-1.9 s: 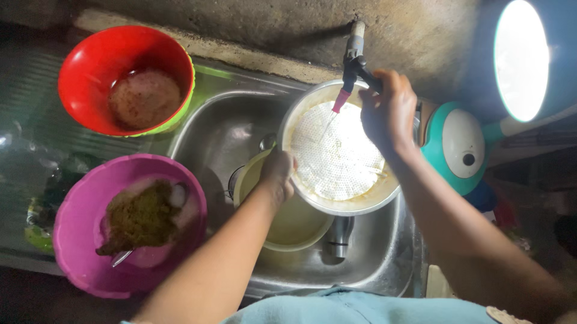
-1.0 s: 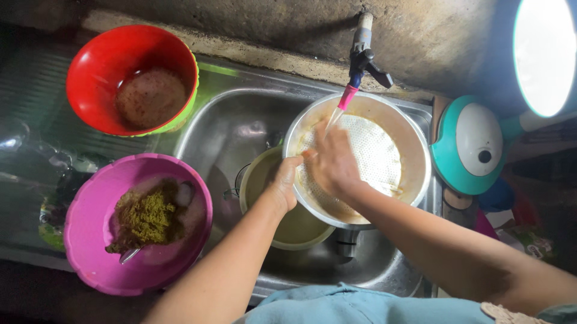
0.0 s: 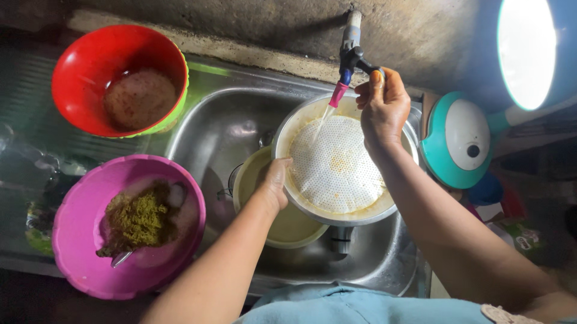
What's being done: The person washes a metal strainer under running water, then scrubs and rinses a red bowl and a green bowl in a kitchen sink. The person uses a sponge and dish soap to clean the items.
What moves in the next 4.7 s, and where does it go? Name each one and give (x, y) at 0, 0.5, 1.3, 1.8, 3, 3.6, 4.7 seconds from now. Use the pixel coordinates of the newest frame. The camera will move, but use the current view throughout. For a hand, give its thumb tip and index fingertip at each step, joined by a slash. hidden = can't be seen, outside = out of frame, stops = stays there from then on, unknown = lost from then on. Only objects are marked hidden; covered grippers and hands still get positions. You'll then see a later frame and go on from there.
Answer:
perforated metal strainer: (344, 159) (346, 159) (342, 156) (342, 157) (286, 170) (291, 157) (289, 171)
left hand: (291, 158)/(299, 162) (291, 155)/(304, 158) (285, 142)/(301, 146) (283, 144)/(299, 148) (333, 112)/(311, 90) (351, 145)/(336, 113) (329, 116)/(317, 102)
right hand: (374, 70)/(367, 71) (324, 134)/(337, 117) (303, 150)/(316, 120) (307, 143)/(323, 116) (346, 150)/(338, 145) (353, 144)/(342, 142) (335, 128)/(327, 131)

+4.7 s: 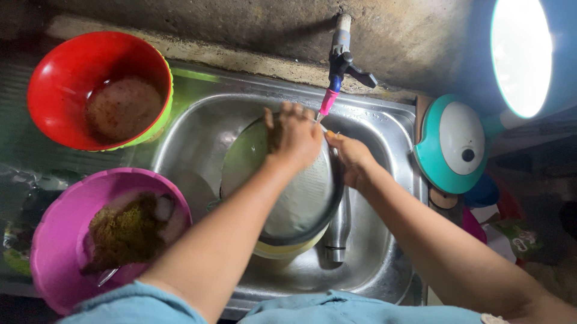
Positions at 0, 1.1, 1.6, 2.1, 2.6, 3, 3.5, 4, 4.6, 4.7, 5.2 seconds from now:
perforated metal strainer: (282, 178) (317, 151) (309, 160) (322, 170) (319, 185) (310, 186) (294, 175) (278, 156) (268, 164) (271, 157) (277, 167)
left hand: (321, 122)/(308, 108) (247, 133)/(260, 148) (237, 140)/(253, 153) (253, 145)/(266, 154) (270, 141)/(272, 163) (268, 140)/(268, 166) (227, 150)/(241, 161) (237, 132)/(214, 127) (323, 140)/(315, 134) (338, 140)/(337, 132) (333, 141)/(329, 134)
right hand: (328, 133)/(320, 137) (270, 181)/(271, 145) (279, 167)/(288, 130) (289, 146)/(304, 114) (308, 129)/(310, 125) (321, 125)/(326, 139) (339, 127)/(341, 134) (342, 135)/(325, 138) (331, 136)/(318, 140) (332, 131)/(317, 131) (339, 135)/(324, 140)

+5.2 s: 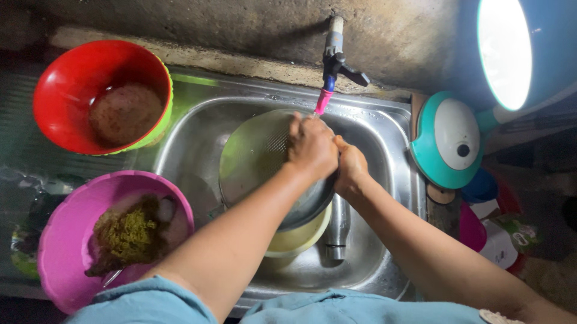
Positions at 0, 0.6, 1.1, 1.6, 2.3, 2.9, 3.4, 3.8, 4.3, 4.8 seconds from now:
perforated metal strainer: (278, 169) (282, 183) (306, 177) (322, 146) (304, 154) (307, 156) (317, 163) (306, 175) (281, 172) (255, 157)
left hand: (332, 143)/(328, 136) (316, 124)/(306, 125) (305, 115)/(302, 123) (302, 146)/(273, 127) (236, 148)/(250, 162) (239, 152)/(258, 164) (250, 151)/(265, 163) (241, 157)/(256, 168) (213, 135)/(221, 156) (191, 100)/(198, 136)
right hand: (337, 137)/(323, 142) (343, 147)/(327, 151) (369, 153)/(362, 150) (385, 156)/(368, 150) (345, 116)/(347, 117) (310, 123)/(327, 100) (310, 131)/(330, 103) (324, 134)/(335, 121) (341, 128)/(333, 137) (330, 128)/(309, 152)

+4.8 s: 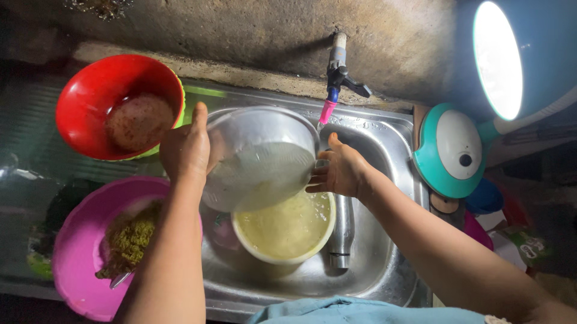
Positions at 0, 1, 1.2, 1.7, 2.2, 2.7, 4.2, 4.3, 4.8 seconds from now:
perforated metal strainer: (260, 159) (333, 174) (347, 173) (341, 174) (351, 189) (357, 181) (336, 159) (336, 157) (320, 147)
left hand: (201, 103)/(206, 138) (280, 153)/(284, 155) (287, 146)/(291, 151) (283, 148)/(288, 152) (300, 169)/(305, 167) (303, 173)/(306, 170) (270, 126)/(279, 137) (269, 125)/(280, 137) (257, 120)/(266, 133)
right hand: (333, 133)/(313, 157) (323, 160)/(337, 131) (291, 170)/(302, 144) (295, 177)/(301, 151) (370, 145)/(375, 129) (404, 138)/(408, 130) (318, 125)/(309, 126) (303, 140)/(294, 140) (301, 165)/(290, 168)

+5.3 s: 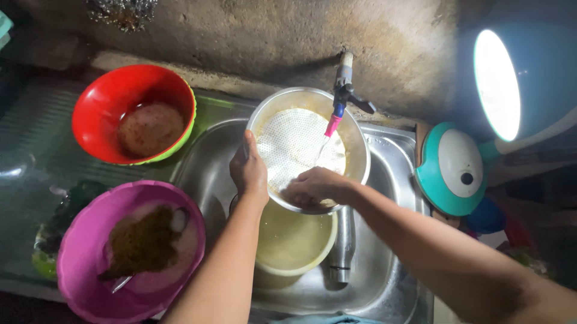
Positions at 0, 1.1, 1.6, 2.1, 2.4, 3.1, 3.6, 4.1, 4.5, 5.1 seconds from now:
perforated metal strainer: (307, 150) (268, 129) (265, 131) (265, 130) (267, 131) (266, 135) (270, 138) (280, 147) (297, 164) (328, 202)
left hand: (247, 132)/(255, 139) (208, 116)/(217, 117) (207, 112)/(212, 115) (208, 106)/(212, 115) (207, 108)/(212, 112) (211, 107)/(217, 121) (209, 112)/(221, 121) (218, 120)/(223, 140) (247, 166)/(248, 167) (316, 160)/(296, 166)
right hand: (294, 187)/(298, 195) (304, 170)/(304, 167) (296, 179)/(295, 175) (292, 181)/(290, 183) (303, 168)/(303, 166) (294, 182)/(288, 186) (302, 174)/(299, 180) (318, 161)/(319, 164) (338, 158)/(338, 143) (369, 162)/(359, 148)

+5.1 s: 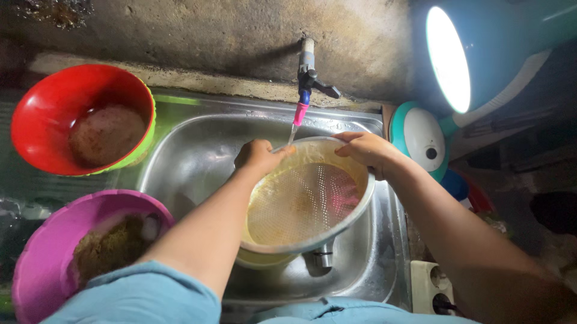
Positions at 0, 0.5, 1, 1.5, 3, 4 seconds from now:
perforated metal strainer: (304, 195) (308, 197) (308, 199) (309, 199) (315, 165) (320, 172)
left hand: (287, 155)/(268, 164) (282, 162)/(282, 158) (284, 159)/(276, 160) (284, 160)/(274, 162) (251, 158)/(270, 159) (256, 158)/(268, 159)
right hand: (337, 151)/(326, 138) (342, 147)/(331, 137) (341, 147)/(330, 138) (341, 148)/(330, 140) (282, 155)/(298, 126) (282, 162)/(287, 137)

